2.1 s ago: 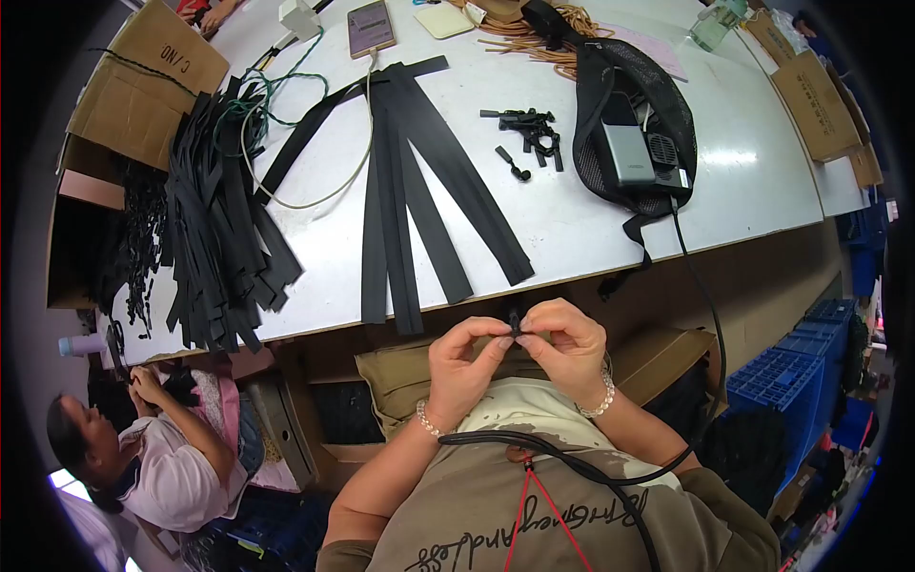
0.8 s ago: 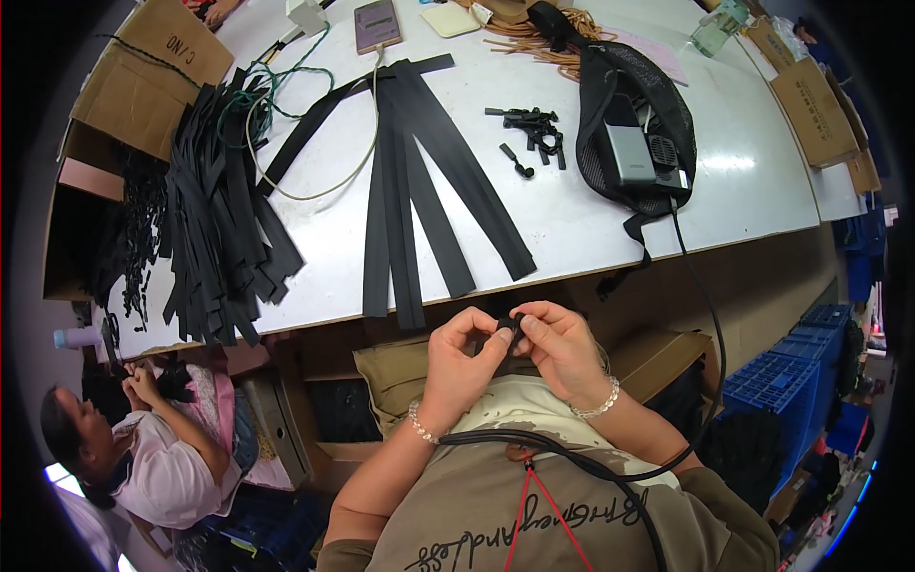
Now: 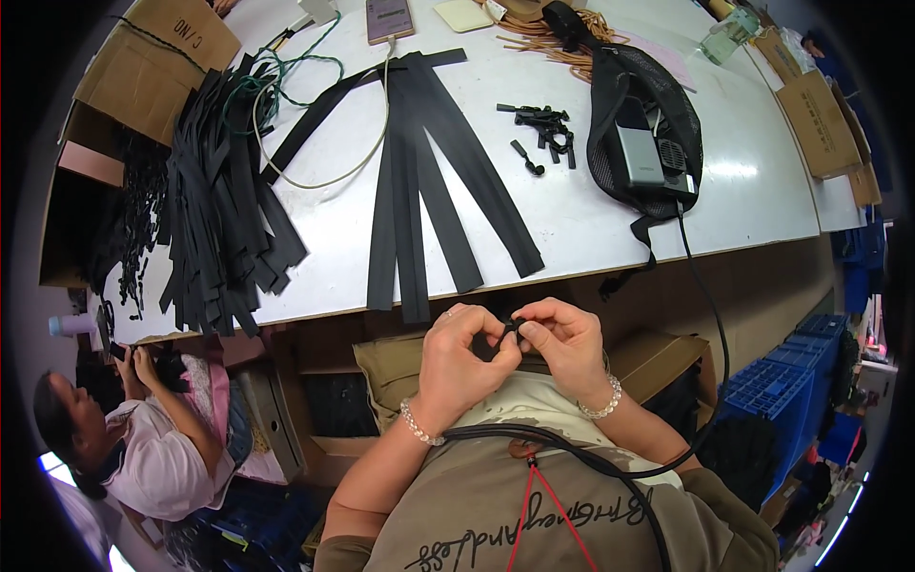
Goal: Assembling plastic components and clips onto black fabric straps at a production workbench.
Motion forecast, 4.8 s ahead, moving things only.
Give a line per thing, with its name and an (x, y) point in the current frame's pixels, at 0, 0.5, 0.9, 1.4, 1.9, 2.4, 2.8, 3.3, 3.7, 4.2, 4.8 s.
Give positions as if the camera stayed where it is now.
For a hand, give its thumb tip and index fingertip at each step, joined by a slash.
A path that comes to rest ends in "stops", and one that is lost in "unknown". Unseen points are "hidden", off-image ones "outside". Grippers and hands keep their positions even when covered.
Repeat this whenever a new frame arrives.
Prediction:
black zipper strap: (509, 336) (506, 338) (505, 344) (504, 346) (507, 356) (507, 354) (507, 345) (500, 345) (505, 348) (509, 356) (510, 360)
left hand: (506, 338)/(492, 341) (505, 338)/(493, 342) (502, 331)/(507, 308) (496, 331)/(506, 313) (500, 333)/(508, 322) (499, 334)/(511, 331) (505, 341)/(510, 324) (501, 331)/(500, 310) (494, 332)/(499, 313) (501, 337)/(507, 323) (507, 342)/(514, 331)
right hand: (528, 325)/(520, 315) (520, 329)/(514, 317) (520, 330)/(523, 320) (516, 331)/(517, 340) (517, 338)/(520, 351) (517, 340)/(523, 348) (520, 339)/(526, 344) (510, 355)/(518, 360) (518, 335)/(521, 349) (519, 341)/(531, 353) (520, 341)/(532, 353)

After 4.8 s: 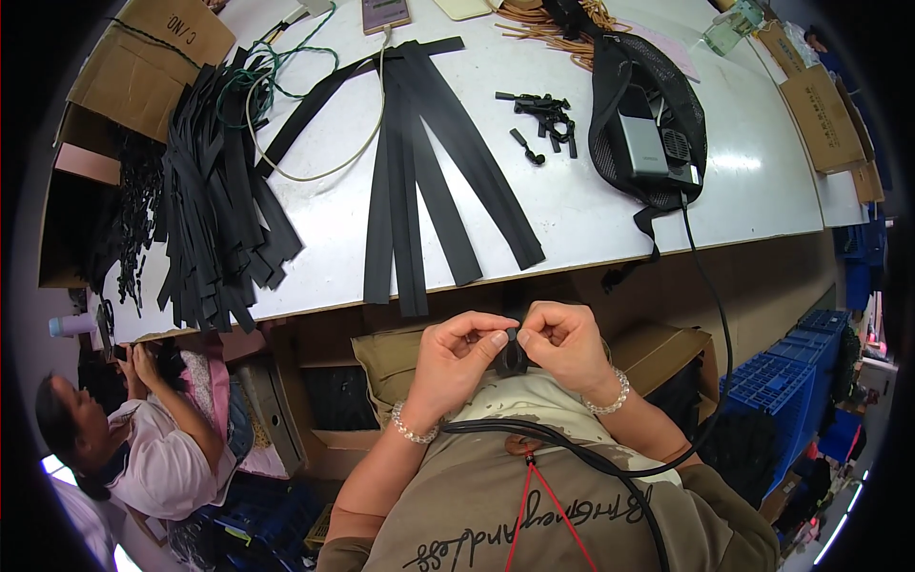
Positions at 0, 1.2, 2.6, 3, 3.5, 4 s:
black zipper strap: (510, 355) (507, 324) (520, 333) (521, 333) (499, 332) (510, 348)
black zipper slider: (512, 332) (509, 290) (518, 310) (526, 313) hidden hidden
left hand: (507, 336)/(514, 325) (500, 300)/(502, 296) (514, 328)/(510, 321) (515, 322)/(517, 307) (502, 300)/(497, 291) (490, 293)/(485, 307)
right hand: (520, 335)/(532, 347) (523, 292)/(522, 299) (540, 321)/(538, 313) (537, 318)/(534, 299) (507, 314)/(492, 305) (496, 322)/(481, 320)

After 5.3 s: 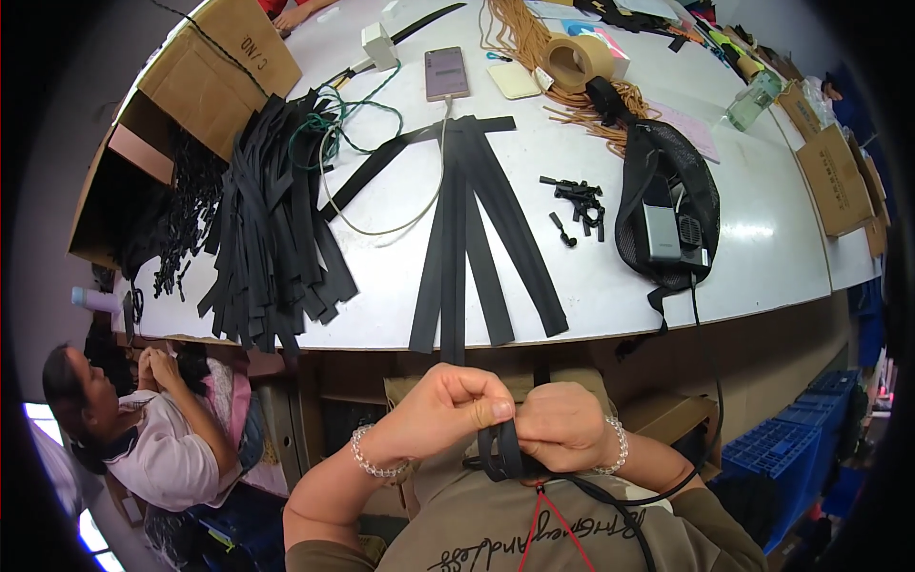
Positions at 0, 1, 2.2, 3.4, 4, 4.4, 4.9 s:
black zipper strap: (502, 449) (507, 442) (514, 380) (256, 275) (269, 246) hidden hidden
black zipper strap: (513, 223) (513, 223) (513, 223) (513, 223) (509, 215) (518, 230) (516, 345)
left hand: (513, 402)/(507, 421) (512, 390)/(506, 407) (507, 365)/(510, 363) (252, 253)/(257, 257) (396, 277)/(394, 254) (486, 226)/(486, 210) (519, 307)/(531, 290)
right hand: (515, 438)/(516, 429) (517, 423)/(515, 418) (523, 383)/(509, 383) (524, 325)/(516, 305) (528, 257)/(546, 252) (540, 273)/(554, 271) (574, 340)/(576, 331)

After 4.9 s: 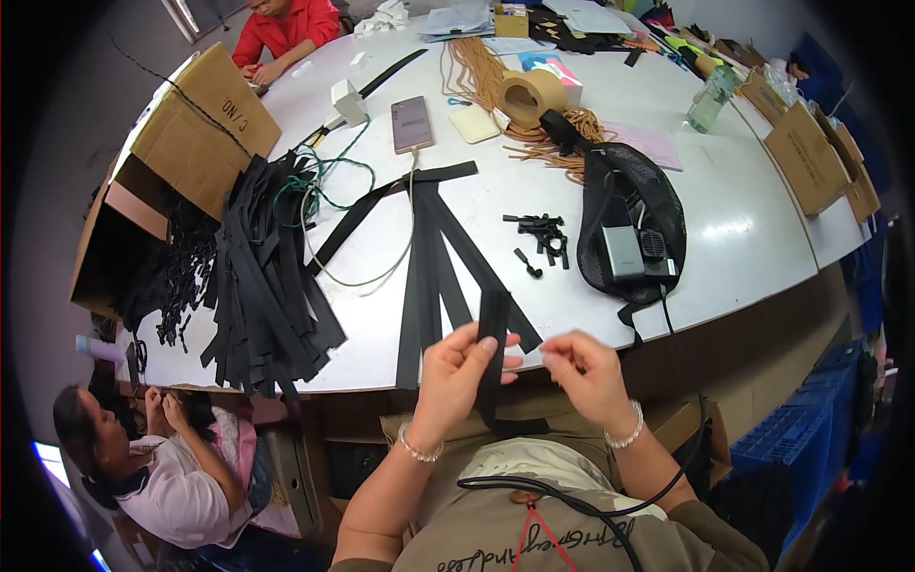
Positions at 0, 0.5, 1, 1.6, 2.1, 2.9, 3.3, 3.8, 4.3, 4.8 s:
black zipper strap: (492, 375) (507, 392) (559, 360) (489, 419) (514, 404) (524, 405) (559, 386) (567, 384) (557, 386) (547, 410)
black zipper slider: (529, 265) (529, 265) (529, 265) (529, 265) (529, 265) (529, 265) (529, 265) (546, 279) (524, 320) (499, 364)
left hand: (490, 340)/(501, 323) (510, 376)/(522, 361) (495, 411)/(501, 416) (496, 406)/(508, 374) (503, 367)/(504, 360) (489, 342)/(495, 360) (546, 317)/(540, 324) (548, 288)/(550, 277) outside (498, 373)/(498, 354)
right hand: (546, 364)/(548, 356) (532, 339)/(525, 340) (636, 292)/(629, 288) (497, 425)/(486, 413) (534, 373)/(526, 364) (537, 364)/(534, 369) (554, 336)/(553, 336) (582, 332)/(580, 329) (574, 329)/(571, 328) (547, 361)/(548, 357)

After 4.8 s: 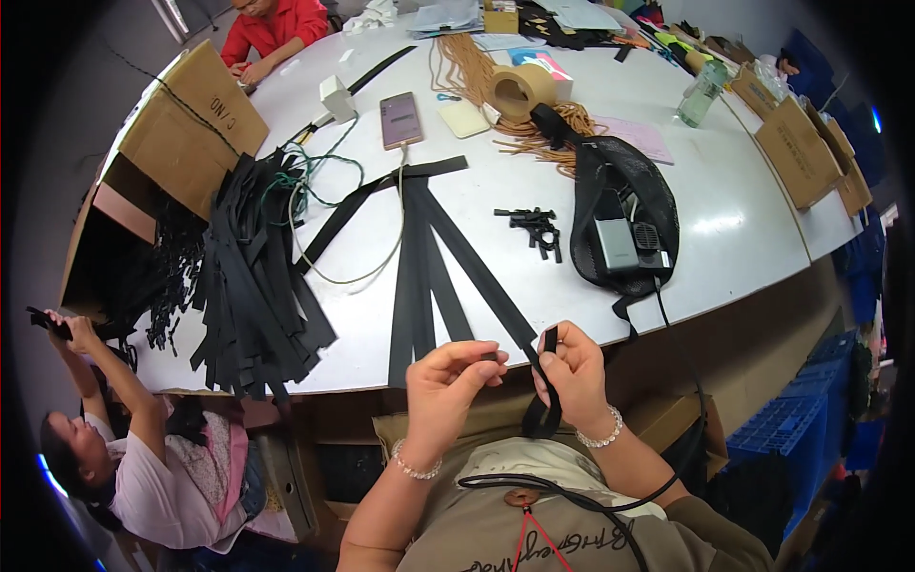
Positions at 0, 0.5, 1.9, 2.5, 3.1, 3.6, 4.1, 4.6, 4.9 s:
black zipper strap: (545, 403) (536, 412) (535, 419) stops
left hand: (492, 367)/(492, 347) (488, 360)/(496, 342) (493, 367)/(506, 355) (491, 368)/(504, 357) (495, 369)/(507, 360) (487, 363)/(501, 355) stops
right hand: (542, 354)/(543, 350) (523, 366)/(517, 362) (517, 374)/(513, 384) (514, 377)/(509, 389) (518, 375)/(518, 391) (517, 372)/(515, 392) (515, 368)/(513, 388) (514, 370)/(511, 388) (511, 368)/(506, 383)

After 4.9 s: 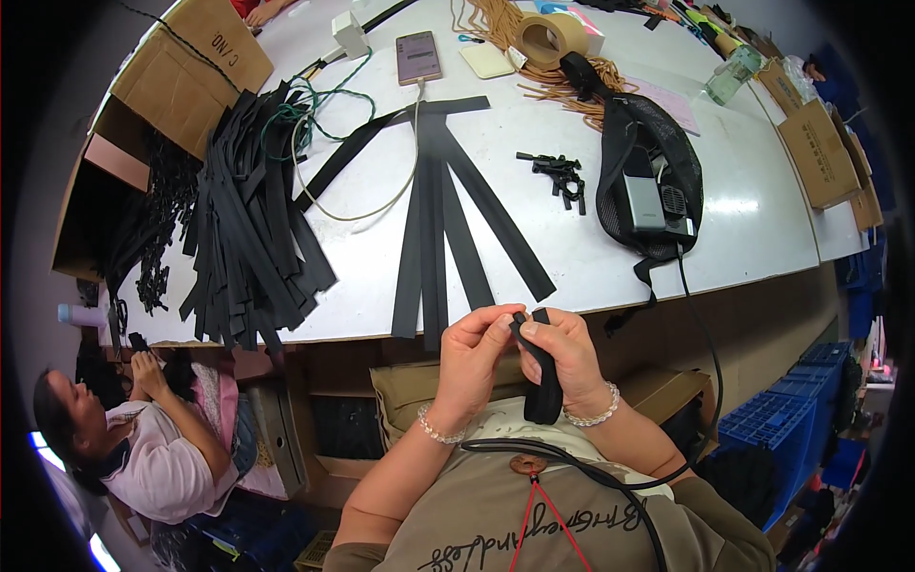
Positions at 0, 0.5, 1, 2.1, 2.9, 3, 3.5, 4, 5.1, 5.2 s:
black zipper strap: (545, 382) (528, 371) (524, 377) (514, 360) (515, 364) (515, 364) (524, 366) (528, 363) stops
black zipper slider: (518, 316) (513, 300) (505, 298) (513, 324) (515, 331) (515, 330) (522, 346) (528, 331) stops
left hand: (507, 319)/(519, 308) (511, 316)/(516, 291) (498, 306)/(505, 286) (503, 324)/(520, 315) (506, 331)/(522, 324) (504, 333)/(520, 323) (518, 357)/(525, 336) (520, 342)/(522, 342) stops
right hand: (529, 324)/(523, 340) (526, 321)/(527, 314) (536, 315)/(529, 324) (526, 336)/(535, 348) (525, 340)/(532, 347) (524, 342)/(529, 348) (538, 351)/(539, 353) (538, 337)/(536, 339) stops

